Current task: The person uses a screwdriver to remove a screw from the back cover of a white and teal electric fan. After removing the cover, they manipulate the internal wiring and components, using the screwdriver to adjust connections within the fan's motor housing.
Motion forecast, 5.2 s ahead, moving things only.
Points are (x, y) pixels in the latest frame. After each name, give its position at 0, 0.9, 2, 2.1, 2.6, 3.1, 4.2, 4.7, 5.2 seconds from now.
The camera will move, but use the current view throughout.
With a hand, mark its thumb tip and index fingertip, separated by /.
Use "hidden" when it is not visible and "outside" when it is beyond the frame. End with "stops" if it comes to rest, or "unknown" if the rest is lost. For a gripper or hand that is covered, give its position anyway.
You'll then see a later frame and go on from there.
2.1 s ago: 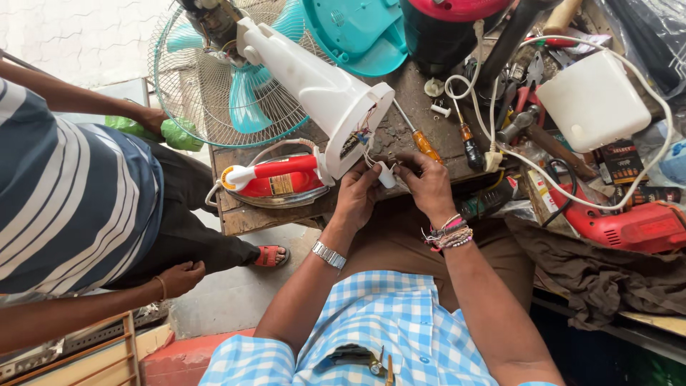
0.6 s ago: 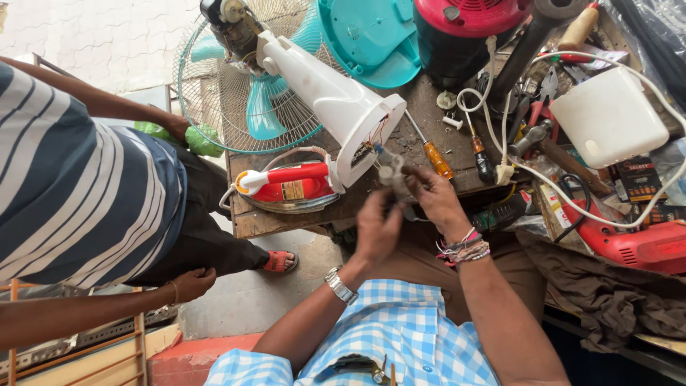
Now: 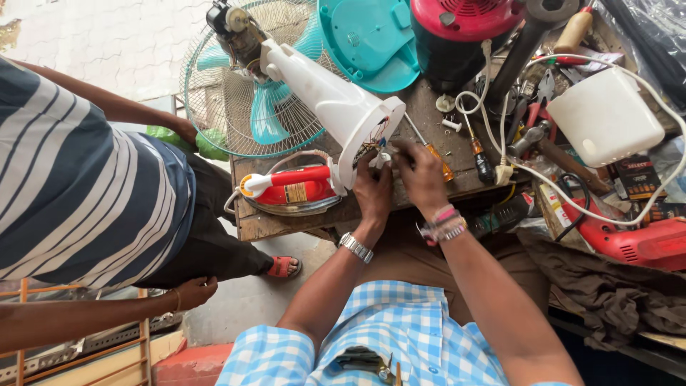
bundle of thin coloured fan wires: (382, 146) (411, 124) (418, 136) (417, 135) (417, 141) (411, 151) (409, 158) (407, 156) (403, 164)
small white cylindrical capacitor: (381, 161) hidden hidden hidden (413, 172) (408, 173) hidden hidden hidden
left hand: (388, 165)/(375, 153) (410, 148)/(400, 132) (418, 145)/(418, 135) (417, 145)/(417, 134) (414, 153)/(405, 140) (407, 162)/(402, 149) (407, 173)/(389, 162) (403, 169)/(402, 153) (388, 166)/(390, 161)
right hand: (397, 156)/(395, 142) (433, 116)/(429, 116) (428, 141)/(425, 134) (424, 139)/(422, 134) (434, 136)/(431, 133) (418, 163)/(420, 141) (419, 166)/(424, 157) (409, 163)/(411, 154) (410, 174)/(413, 166)

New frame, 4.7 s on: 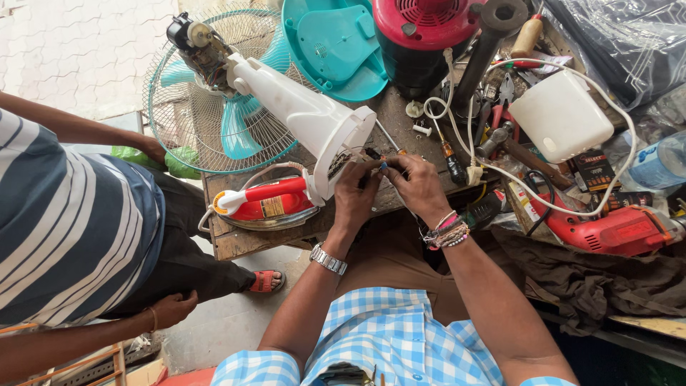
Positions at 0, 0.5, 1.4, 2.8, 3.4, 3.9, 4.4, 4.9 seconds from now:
bundle of thin coloured fan wires: (382, 163) (379, 171) (371, 169) (368, 167) (368, 162) (364, 157) (369, 161) (374, 162)
left hand: (379, 175)/(377, 160) (365, 173)/(367, 168) (366, 173)/(371, 167) (369, 178)/(369, 166) (363, 171)/(367, 162) (368, 171)/(370, 164) (367, 170)/(369, 164) (372, 168)/(374, 164)
right hand: (384, 170)/(386, 161) (386, 181)/(388, 172) (381, 166)/(376, 161) (378, 180)/(374, 172) (382, 170)/(377, 161) (375, 161)/(366, 159) (381, 162)/(374, 159) (390, 147)/(377, 137)

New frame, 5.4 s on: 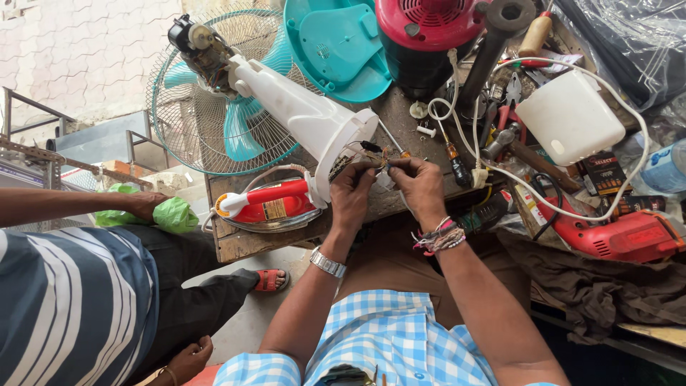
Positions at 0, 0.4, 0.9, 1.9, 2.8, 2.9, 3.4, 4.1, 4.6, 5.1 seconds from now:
right hand: (391, 171)/(390, 165) (392, 175)/(389, 171) (387, 173)/(388, 167) (383, 159)/(375, 155) (386, 166)/(388, 163) (384, 162)/(379, 165) (387, 173)/(390, 165) (390, 169)/(386, 155) (381, 184)/(383, 176) (384, 171)/(378, 164)

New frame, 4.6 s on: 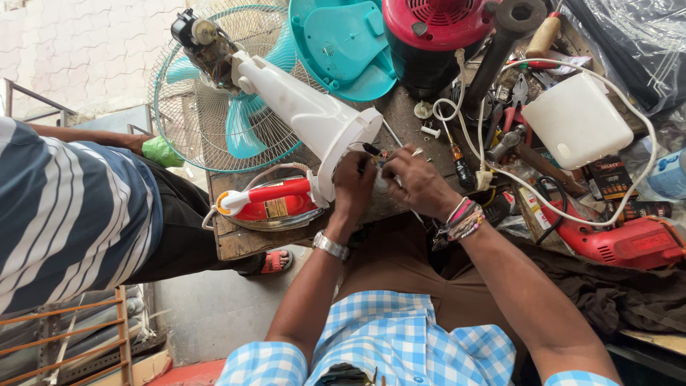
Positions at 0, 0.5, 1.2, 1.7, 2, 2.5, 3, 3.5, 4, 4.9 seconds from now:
bundle of thin coloured fan wires: (378, 158) (377, 160) (375, 161) (364, 166) (367, 162) (369, 162) (371, 157) (375, 153) stops
left hand: (375, 162)/(372, 158) (373, 167)/(372, 163) (370, 168)/(370, 160) (355, 173)/(357, 167) (361, 171)/(358, 162) (367, 169)/(364, 160) (371, 168)/(367, 163) (372, 169)/(372, 160) (369, 166)/(366, 158) (372, 164)/(370, 150)
right hand: (385, 184)/(387, 176) (387, 172)/(382, 164) (387, 169)/(383, 162) (376, 166)/(364, 161) (377, 160)/(372, 153) (374, 164)/(369, 156) (375, 159)/(375, 151) (381, 162)/(382, 157) (376, 157)/(376, 160) (380, 154)/(381, 163)

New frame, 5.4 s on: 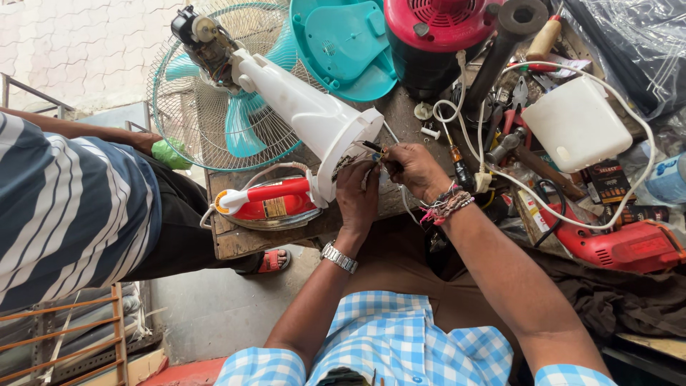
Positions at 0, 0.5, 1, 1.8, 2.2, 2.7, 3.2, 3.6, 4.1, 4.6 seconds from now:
left hand: (374, 169)/(371, 162) (373, 167)/(369, 151) (373, 169)/(370, 156) (373, 170)/(372, 158) (374, 172)/(376, 158) (371, 165)/(371, 162) (378, 167)/(376, 159) (378, 168)/(381, 161) (380, 167)/(380, 162) (382, 166)/(386, 157)
right hand: (386, 148)/(387, 159) (381, 155)/(379, 162) (380, 161)/(381, 164) (379, 163)/(376, 157) (382, 164)/(379, 158) (383, 171)/(377, 164) (390, 162)/(387, 155) (393, 161)/(388, 156) (386, 173)/(386, 161) (388, 175)/(385, 163)

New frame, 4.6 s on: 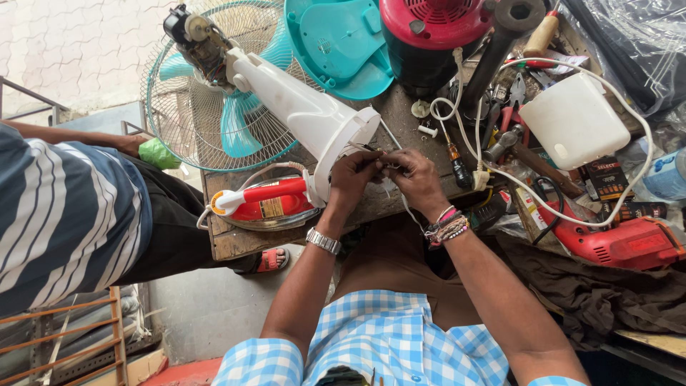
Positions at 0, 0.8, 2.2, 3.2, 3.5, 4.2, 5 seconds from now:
bundle of thin coloured fan wires: (381, 163) (391, 162) (387, 160) (387, 156) (389, 156) (390, 158) (390, 151)
left hand: (378, 163)/(382, 154) (391, 157)/(390, 152) (385, 154)/(387, 153) stops
right hand: (385, 172)/(382, 160) (399, 162)/(395, 151) (390, 159)/(393, 150) (393, 159)/(393, 152) (391, 163)/(396, 152) (397, 157)/(394, 150) (390, 162)/(396, 155)

